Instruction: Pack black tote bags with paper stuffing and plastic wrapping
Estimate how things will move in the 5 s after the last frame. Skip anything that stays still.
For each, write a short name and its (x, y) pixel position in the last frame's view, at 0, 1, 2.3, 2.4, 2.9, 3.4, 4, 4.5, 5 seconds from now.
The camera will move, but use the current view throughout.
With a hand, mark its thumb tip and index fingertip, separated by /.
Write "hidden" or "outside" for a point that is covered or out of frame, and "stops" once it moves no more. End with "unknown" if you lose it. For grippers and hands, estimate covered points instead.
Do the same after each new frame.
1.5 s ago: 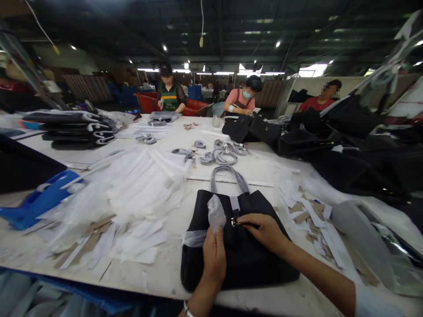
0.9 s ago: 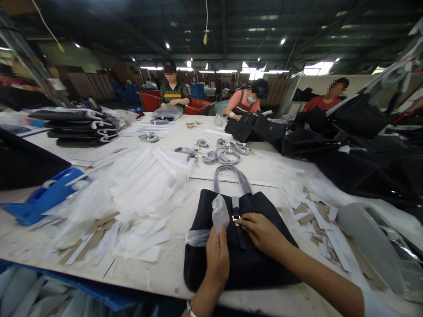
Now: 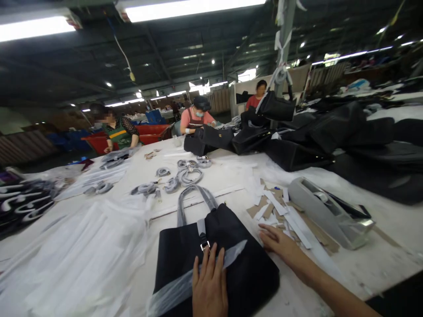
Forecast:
black tote bag: (213, 262) (211, 275) (212, 272) (212, 272) (214, 277) (212, 275) (219, 268) (218, 254) (213, 256)
translucent plastic wrapping strip: (198, 275) (203, 273) (205, 270) (206, 271) (206, 271) (208, 270) (214, 263) (213, 246) (203, 265)
left hand: (219, 268)/(225, 249) (229, 269)/(233, 247) (231, 262)/(234, 256) (233, 259)/(237, 257) (236, 244)/(237, 247) (241, 250)/(243, 249) (273, 289)/(249, 252) outside/(236, 280) (234, 315)/(215, 262)
right hand: (260, 233)/(257, 226) (266, 227)/(256, 222) (260, 234)/(249, 228) (263, 234)/(252, 227) (254, 237)/(245, 231) (255, 241)/(246, 235) (254, 227)/(250, 220) (262, 297)/(257, 284) (239, 285)/(216, 266)

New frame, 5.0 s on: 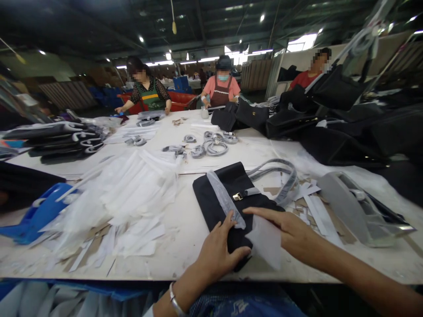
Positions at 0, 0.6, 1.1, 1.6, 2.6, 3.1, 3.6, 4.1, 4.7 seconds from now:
left hand: (246, 249)/(236, 214) (249, 255)/(245, 226) (251, 259)/(247, 230) (250, 260)/(248, 232) (240, 232)/(239, 242) (238, 236)/(241, 228) (244, 230)/(237, 206) (236, 226)/(232, 204) (236, 225)/(231, 204)
right hand: (261, 229)/(243, 213) (239, 211)/(235, 205) (232, 204)/(228, 206) (221, 196)/(219, 184) (223, 190)/(222, 180) (220, 192)/(219, 178) (219, 188)/(219, 174) (272, 184)/(266, 178) (357, 192)/(365, 203)

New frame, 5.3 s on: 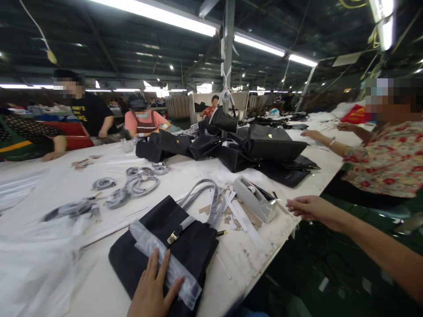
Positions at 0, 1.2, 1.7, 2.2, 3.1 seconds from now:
black tote bag: (164, 254) (172, 256) (169, 248) (173, 252) (166, 250)
piece of clear tape: (283, 205) (191, 211) (159, 243) hidden hidden
left hand: (176, 277)/(168, 251) (184, 283)/(164, 252) (179, 274)/(167, 249) (189, 281)/(164, 247) (180, 275)/(164, 248)
right hand: (285, 201)/(286, 208) (198, 239)/(203, 236) (165, 247)/(170, 242) (158, 248)/(161, 240) (146, 246)/(148, 238)

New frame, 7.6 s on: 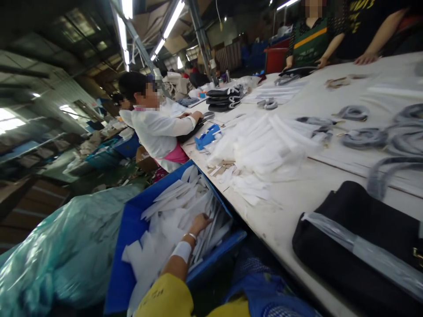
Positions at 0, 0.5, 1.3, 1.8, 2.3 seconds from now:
black tote bag: (370, 251) (370, 251) (370, 251) (345, 262) (355, 273)

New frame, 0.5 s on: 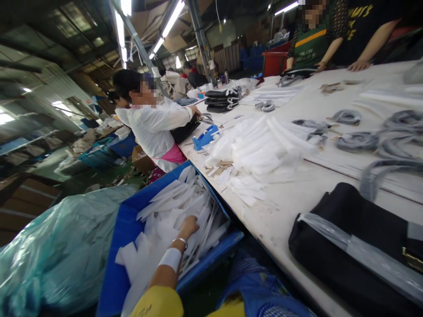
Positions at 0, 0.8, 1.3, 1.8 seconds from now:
black tote bag: (367, 251) (367, 251) (339, 262) (350, 272)
left hand: (202, 212)/(201, 211) outside outside outside

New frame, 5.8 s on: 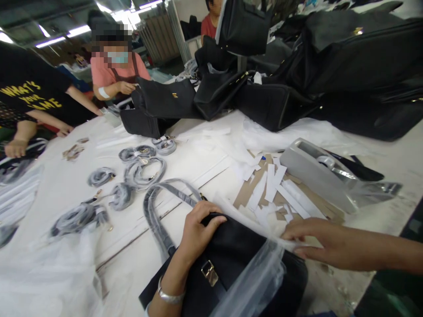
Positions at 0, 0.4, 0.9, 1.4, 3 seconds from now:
black tote bag: (228, 273) (230, 272) (238, 283) (251, 290) (227, 286)
translucent plastic wrapping strip: (251, 284) (251, 284) (251, 284) (247, 310) (255, 294)
white foam sheet: hidden (255, 227) (268, 231) (271, 245) (274, 248)
left hand: (226, 216)/(225, 215) (246, 225)/(247, 227) (269, 240)/(259, 239) (274, 250)/(271, 253) (245, 228)/(254, 225)

